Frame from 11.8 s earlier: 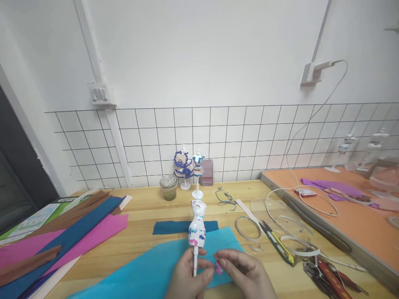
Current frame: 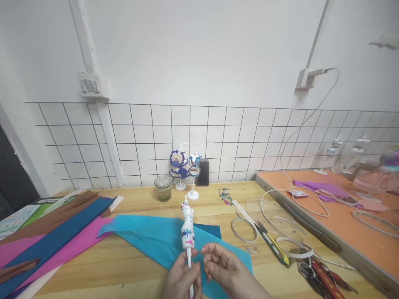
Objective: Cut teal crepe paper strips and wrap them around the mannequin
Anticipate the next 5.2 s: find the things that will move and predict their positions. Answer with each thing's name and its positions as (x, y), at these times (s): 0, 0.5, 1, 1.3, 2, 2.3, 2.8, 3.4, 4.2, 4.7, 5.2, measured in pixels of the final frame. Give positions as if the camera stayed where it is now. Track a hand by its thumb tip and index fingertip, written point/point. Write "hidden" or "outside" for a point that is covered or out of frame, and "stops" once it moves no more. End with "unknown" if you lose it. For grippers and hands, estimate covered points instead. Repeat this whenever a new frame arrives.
small white mannequin with paper residue: (188, 228) (186, 226) (184, 226) (184, 227) (185, 227) (186, 226) (197, 227) (191, 221) (187, 218) (195, 223) (183, 226)
thin roll of white tape: (244, 229) (244, 229) (244, 229) (244, 229) (244, 229) (244, 229) (244, 229) (244, 229) (244, 229) (243, 224) (212, 247)
left hand: (202, 256)/(198, 254) (199, 255)/(196, 253) (199, 255)/(193, 251) (197, 253)/(194, 251) (198, 254)/(193, 251) (195, 251)/(195, 251) (200, 257)/(205, 260) (194, 251)/(190, 250) (187, 246)/(186, 247) (193, 252)/(193, 256) (195, 252)/(193, 255)
right hand: (207, 264)/(202, 256) (203, 262)/(209, 271) (208, 254)/(217, 273) (202, 268)/(210, 273) (212, 247)/(214, 262) (224, 231)/(223, 232) (225, 233)/(223, 230) (230, 223)/(226, 230) (246, 230)/(243, 240) (237, 222)/(242, 233) (215, 244)/(212, 250)

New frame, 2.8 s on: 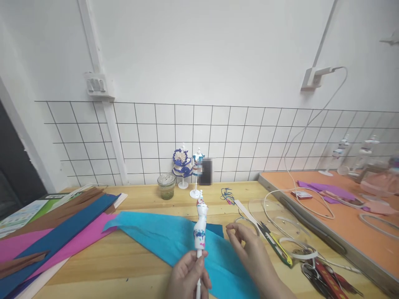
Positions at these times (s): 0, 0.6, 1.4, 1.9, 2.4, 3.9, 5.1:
small white mannequin with paper residue: (201, 225) (195, 218) (191, 215) (199, 221) (187, 223) (194, 224) (204, 225)
thin roll of white tape: (246, 228) (246, 228) (247, 228) (246, 223) (216, 244) (204, 263) (219, 266)
left hand: (204, 254)/(208, 257) (198, 248)/(194, 246) (191, 243)/(189, 244) (197, 248)/(197, 252) (199, 248)/(196, 252) (193, 248)/(190, 236) (200, 251)/(199, 239)
right hand: (228, 232)/(226, 228) (234, 222)/(229, 228) (249, 229)/(246, 240) (241, 222)/(245, 232) (219, 242)/(216, 248) (212, 252)/(212, 250) (211, 258)/(214, 269)

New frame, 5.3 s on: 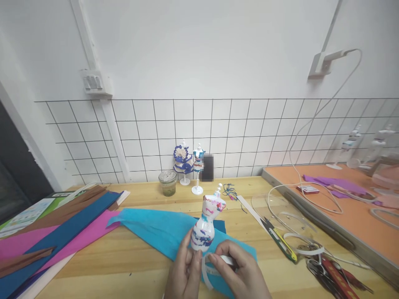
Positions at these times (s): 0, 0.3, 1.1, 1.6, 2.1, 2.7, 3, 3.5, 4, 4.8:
small white mannequin with paper residue: (207, 223) (208, 224) (212, 224) (211, 225) (209, 226) (204, 223) (205, 225) (206, 225) (208, 228) (211, 231)
thin roll of white tape: (218, 263) (219, 266) (216, 268) (217, 267) (218, 263) (221, 263) (222, 265) (223, 272) (222, 268) (219, 270)
left hand: (199, 249)/(193, 228) (198, 252)/(194, 229) (200, 252)/(195, 227) (199, 255)/(196, 230) (206, 256)/(197, 232) (199, 245)/(194, 267) (198, 243)/(198, 264) (195, 241)/(193, 266) (198, 245)/(205, 262) (198, 241)/(201, 266)
right hand: (210, 255)/(214, 266) (211, 251)/(218, 263) (211, 247)/(220, 262) (210, 248)/(218, 262) (210, 251)/(216, 264) (211, 249)/(207, 258) (210, 251)/(206, 260) (211, 252)/(211, 271) (212, 255)/(213, 270) (211, 257)/(209, 273)

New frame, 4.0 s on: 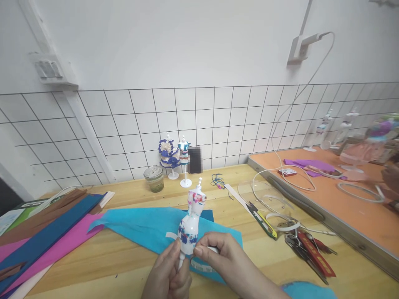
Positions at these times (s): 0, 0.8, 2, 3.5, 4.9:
thin roll of white tape: (204, 259) (202, 261) (210, 268) (203, 267) (207, 260)
left hand: (180, 240)/(188, 255) (181, 236)/(185, 259) (188, 244)/(187, 234) (180, 236)/(179, 247) (183, 237)/(189, 237)
right hand: (194, 248)/(195, 263) (195, 249)/(193, 265) (194, 240)/(198, 258) (193, 242)/(184, 265) (189, 246)/(191, 265)

